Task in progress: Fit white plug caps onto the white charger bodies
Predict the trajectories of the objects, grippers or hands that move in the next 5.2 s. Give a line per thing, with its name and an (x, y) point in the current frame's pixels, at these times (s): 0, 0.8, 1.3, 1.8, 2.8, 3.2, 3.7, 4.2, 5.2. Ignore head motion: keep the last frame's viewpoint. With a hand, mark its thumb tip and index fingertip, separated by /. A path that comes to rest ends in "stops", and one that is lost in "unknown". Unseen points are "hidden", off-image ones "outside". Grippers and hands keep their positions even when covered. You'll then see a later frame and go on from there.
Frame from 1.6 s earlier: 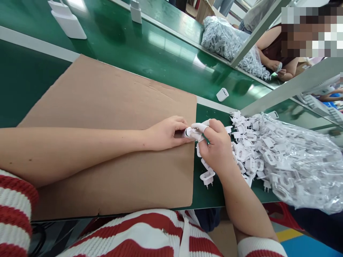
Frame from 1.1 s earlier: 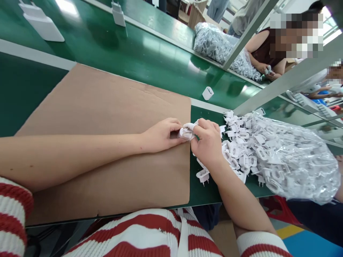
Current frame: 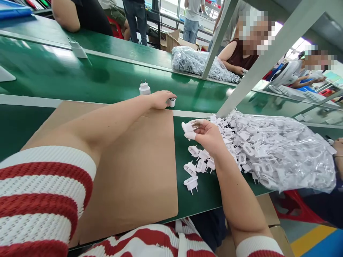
white charger body: (171, 102) (164, 144) (155, 143) (154, 143) (150, 143) (151, 143) (151, 143) (146, 94) (122, 90)
white plug cap: (188, 128) (163, 134) (149, 139) (149, 139) (156, 141) (156, 141) (156, 142) (147, 89) (119, 83)
white charger body: hidden hidden (169, 102) (169, 102) (169, 102) (169, 102) (169, 102) (169, 102) (161, 141)
white plug cap: hidden hidden hidden hidden hidden hidden hidden (201, 138) (186, 134)
left hand: (170, 105)/(175, 96) (173, 151)/(174, 146) (172, 150)/(175, 146) (172, 150)/(173, 147) (170, 143)/(174, 147) (170, 144)/(174, 150) (171, 150)/(177, 145) (156, 95)/(149, 92) (171, 146)/(174, 130)
right hand: (185, 136)/(189, 125) (179, 138)/(181, 126) (179, 142)/(169, 139) (182, 144)/(173, 146) (178, 145)/(173, 142) (180, 146)/(175, 142) (174, 146)/(172, 138) (206, 142)/(196, 138) (182, 135)/(181, 123)

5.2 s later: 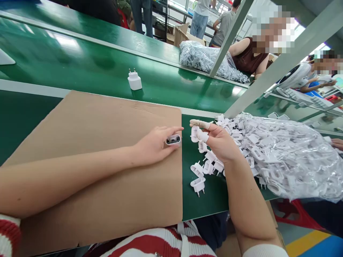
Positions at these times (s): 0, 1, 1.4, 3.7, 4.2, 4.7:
white charger body: (173, 141) (179, 147) (174, 148) (153, 86) stops
white plug cap: (196, 133) (197, 142) (189, 149) (152, 80) stops
left hand: (180, 145)/(183, 129) (181, 153)/(181, 148) (181, 153)/(181, 148) unknown
right hand: (195, 136)/(192, 123) (189, 141)/(186, 129) (188, 145)/(178, 136) (201, 140)/(199, 138) (200, 146)/(193, 135) (188, 145)/(193, 132)

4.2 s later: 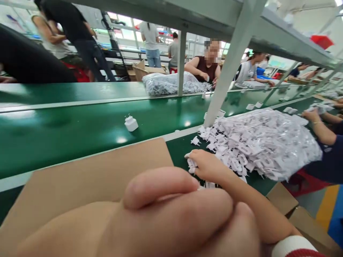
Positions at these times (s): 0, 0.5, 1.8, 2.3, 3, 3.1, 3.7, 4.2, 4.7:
white charger body: hidden (195, 123) (186, 119) (174, 152) (170, 181) (170, 181) (168, 182) stops
white plug cap: (191, 165) (188, 164) (206, 147) (206, 150) (169, 179) (167, 180) (167, 182) (167, 182) (163, 182)
right hand: (195, 166)/(185, 159) (184, 170)/(184, 155) (192, 151)/(191, 137) (193, 144)/(191, 141) (185, 172)/(175, 170) (186, 172)/(175, 170) (187, 172)/(176, 176) stops

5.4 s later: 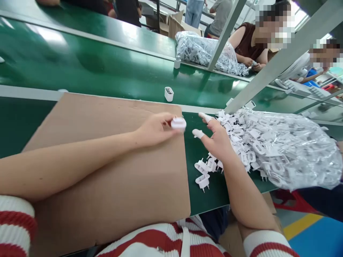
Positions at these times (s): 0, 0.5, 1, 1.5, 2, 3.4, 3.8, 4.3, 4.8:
white charger body: (176, 126) (146, 81) hidden hidden hidden hidden hidden hidden hidden
white plug cap: (179, 123) (146, 74) (11, 53) stops
white charger body: (169, 94) (169, 94) (174, 100) (176, 142) (162, 141) (153, 150) (174, 145) (170, 129) (119, 108)
white plug cap: hidden (214, 128) (213, 124) (187, 137) (168, 139) (163, 147) (176, 138) (168, 122) (119, 101)
left hand: (182, 130)/(182, 124) (153, 86)/(139, 58) (176, 104)/(177, 98) (179, 148)/(177, 143) (178, 147)/(176, 144) (178, 150)/(178, 142) (179, 145)/(176, 139) (172, 128)/(166, 122) unknown
right hand: (196, 132)/(198, 115) (209, 133)/(201, 123) (203, 128)/(202, 115) (191, 139)/(187, 130) (185, 140)/(176, 137) (186, 141)/(178, 139) (211, 168)/(226, 151) (208, 152)/(216, 145) (218, 119)/(217, 111)

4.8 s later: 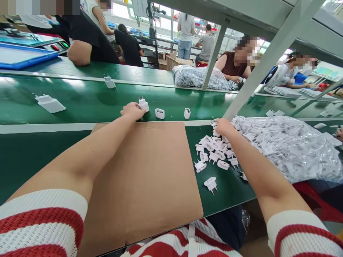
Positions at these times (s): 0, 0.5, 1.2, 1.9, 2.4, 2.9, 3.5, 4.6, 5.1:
white charger body: (146, 128) (98, 112) (98, 112) (98, 112) (98, 112) (98, 112) (98, 112) hidden hidden
white plug cap: (143, 124) (92, 107) (92, 107) (92, 107) (92, 107) (92, 107) (92, 107) hidden hidden
white charger body: (160, 114) (174, 123) (181, 151) (175, 152) (175, 152) (163, 112) (121, 110) stops
white plug cap: (215, 127) (213, 128) (185, 146) (177, 149) (178, 148) (163, 109) (118, 105) stops
white charger body: (187, 113) (187, 113) (187, 113) (187, 113) (187, 113) (187, 113) (134, 111) (173, 146) (169, 147)
white plug cap: hidden hidden hidden hidden hidden hidden (206, 133) (179, 145) (177, 147)
right hand: (217, 128)/(215, 121) (206, 133)/(209, 121) (194, 147)/(187, 143) (186, 148)/(183, 146) (188, 149)/(183, 148) (203, 135)/(202, 126) (205, 136)/(203, 130) (185, 146)/(183, 141) (184, 147)/(181, 144)

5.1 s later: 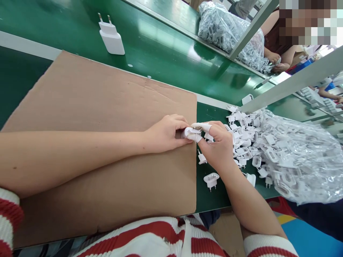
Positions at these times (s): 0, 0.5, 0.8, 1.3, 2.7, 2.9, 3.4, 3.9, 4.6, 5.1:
white charger body: (183, 134) (199, 140) (196, 109) (171, 62) (149, 46) stops
white plug cap: (191, 133) (201, 136) (205, 106) (182, 53) (147, 31) stops
white charger body: (248, 100) (248, 100) (248, 100) (248, 100) (201, 103) (204, 114) (191, 128) (190, 130) (186, 132) (184, 131)
white plug cap: hidden hidden hidden hidden (207, 116) (210, 125) (221, 124) (218, 132) (196, 132) (193, 132)
left hand: (194, 140)/(192, 138) (197, 142)/(194, 134) (193, 114)/(188, 106) (176, 66)/(166, 58) (211, 109)/(205, 101) (217, 120)/(209, 112) (196, 137)/(197, 126) (196, 138)/(196, 130) (196, 140)/(194, 133) (195, 140)/(195, 132)
right hand: (194, 132)/(191, 127) (193, 134)/(193, 124) (223, 125)/(225, 112) (226, 126)/(227, 119) (215, 131)/(210, 116) (213, 129)/(209, 115) (215, 129)/(220, 118) (219, 132)/(217, 126) (198, 130)/(195, 124) (198, 130)/(196, 130)

